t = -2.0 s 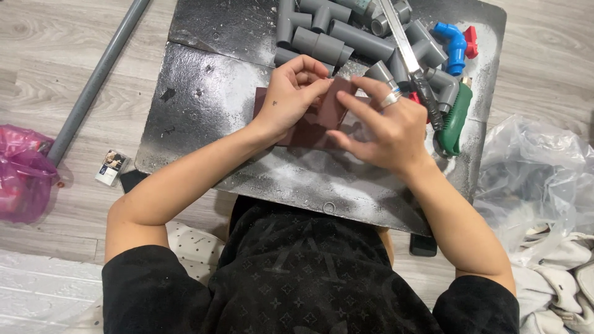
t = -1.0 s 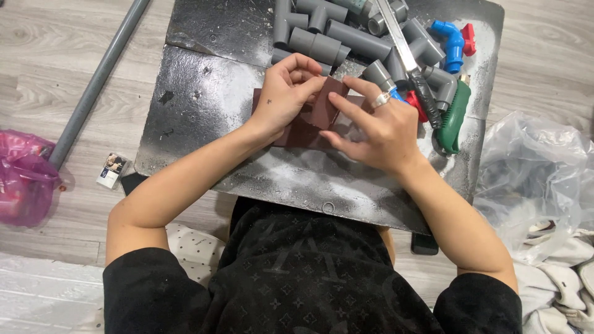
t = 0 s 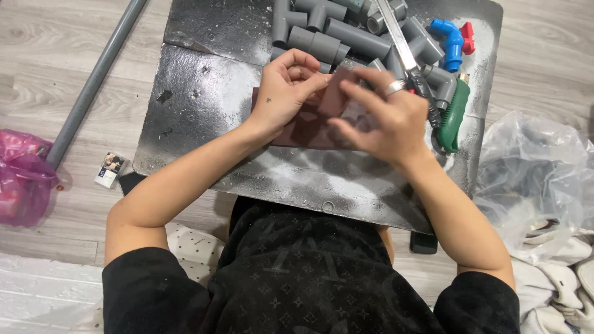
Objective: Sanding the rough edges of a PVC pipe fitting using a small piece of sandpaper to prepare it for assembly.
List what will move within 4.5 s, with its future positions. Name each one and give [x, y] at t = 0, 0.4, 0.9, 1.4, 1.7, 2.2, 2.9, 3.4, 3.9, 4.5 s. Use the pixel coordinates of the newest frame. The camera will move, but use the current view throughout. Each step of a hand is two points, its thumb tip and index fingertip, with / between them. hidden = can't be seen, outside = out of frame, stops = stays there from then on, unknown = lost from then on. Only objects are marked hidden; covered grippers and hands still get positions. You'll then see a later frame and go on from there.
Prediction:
small folded brown sandpaper: [336, 92] [336, 89] [329, 99] [339, 86] [345, 83] [332, 97] [335, 91] stops
right hand: [331, 118]/[343, 85] [329, 116]/[344, 83] [322, 126]/[335, 91] [331, 114]/[346, 79] [338, 108]/[353, 78] [327, 124]/[339, 90] [330, 117]/[343, 84] stops

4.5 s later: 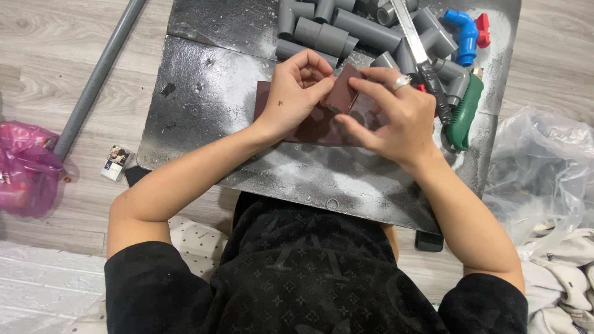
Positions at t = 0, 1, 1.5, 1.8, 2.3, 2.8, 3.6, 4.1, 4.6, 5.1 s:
right hand: [337, 116]/[353, 82] [341, 110]/[357, 79] [336, 117]/[350, 83] [335, 119]/[349, 85] [340, 110]/[355, 81] [340, 110]/[355, 82] [344, 104]/[360, 78] [340, 107]/[354, 79] [346, 102]/[361, 77] [339, 112]/[354, 81]

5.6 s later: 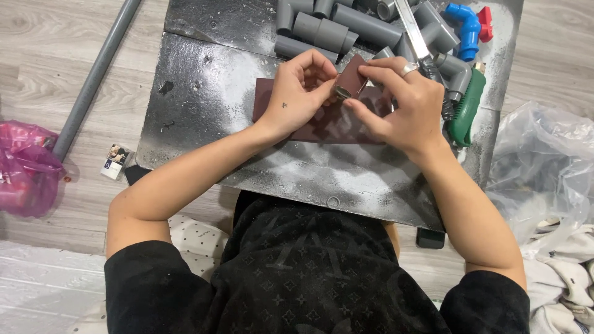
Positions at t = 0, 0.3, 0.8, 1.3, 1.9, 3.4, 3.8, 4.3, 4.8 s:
small folded brown sandpaper: [352, 77] [350, 79] [347, 81] [346, 82] [348, 82] [347, 81] [341, 86] [343, 85] [347, 80]
left hand: [341, 77]/[333, 79] [340, 80]/[333, 79] [340, 78]/[332, 79] [340, 80]/[333, 79] [333, 80]/[335, 79] [337, 77]/[334, 68] [334, 76]/[338, 70] [335, 77]/[334, 66] [334, 77]/[334, 66]
right hand: [348, 98]/[362, 71] [345, 99]/[360, 73] [344, 103]/[358, 75] [341, 106]/[356, 76] [343, 105]/[359, 78] [341, 105]/[357, 76] [337, 113]/[353, 78] [339, 110]/[354, 77] [343, 102]/[358, 74]

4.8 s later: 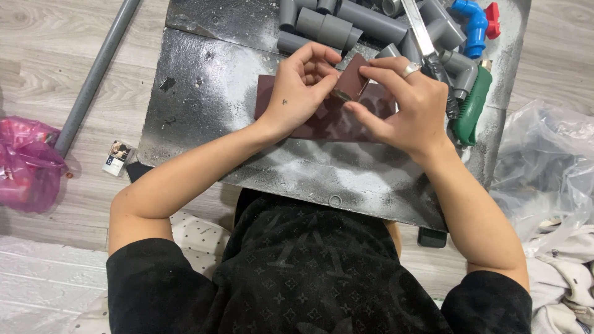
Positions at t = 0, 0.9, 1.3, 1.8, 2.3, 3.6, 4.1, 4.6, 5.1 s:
small folded brown sandpaper: [352, 78] [346, 85] [346, 85] [345, 85] [351, 77] [344, 84] [350, 78] [342, 87] [351, 79]
right hand: [347, 100]/[362, 71] [340, 112]/[356, 78] [341, 110]/[356, 78] [341, 110]/[356, 77] [346, 100]/[363, 71] [340, 112]/[356, 77] [343, 103]/[360, 73] [338, 113]/[354, 79] [346, 99]/[362, 72]

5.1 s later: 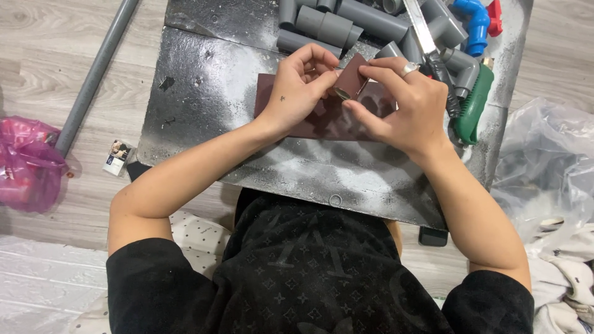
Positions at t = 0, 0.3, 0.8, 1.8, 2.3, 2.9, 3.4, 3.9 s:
small folded brown sandpaper: [351, 77] [348, 81] [350, 78] [342, 88] [349, 79] [348, 81] stops
right hand: [346, 98]/[363, 70] [341, 107]/[359, 74] [344, 103]/[361, 71] [336, 117]/[352, 82] [345, 100]/[360, 72] [342, 107]/[357, 75] stops

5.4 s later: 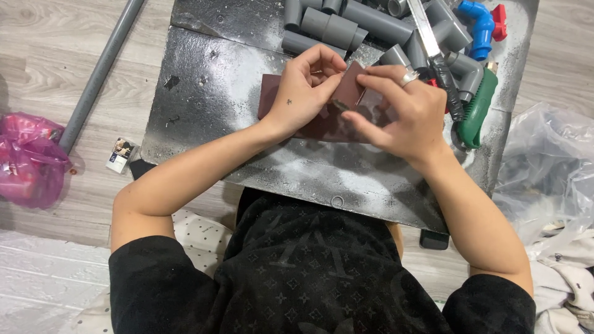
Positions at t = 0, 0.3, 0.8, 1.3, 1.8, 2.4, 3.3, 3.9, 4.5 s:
right hand: [346, 115]/[362, 79] [347, 108]/[365, 76] [341, 117]/[358, 83] [344, 112]/[360, 80] [345, 109]/[362, 78] [343, 113]/[359, 81] [349, 102]/[366, 74] [348, 108]/[363, 76] [340, 118]/[358, 82]

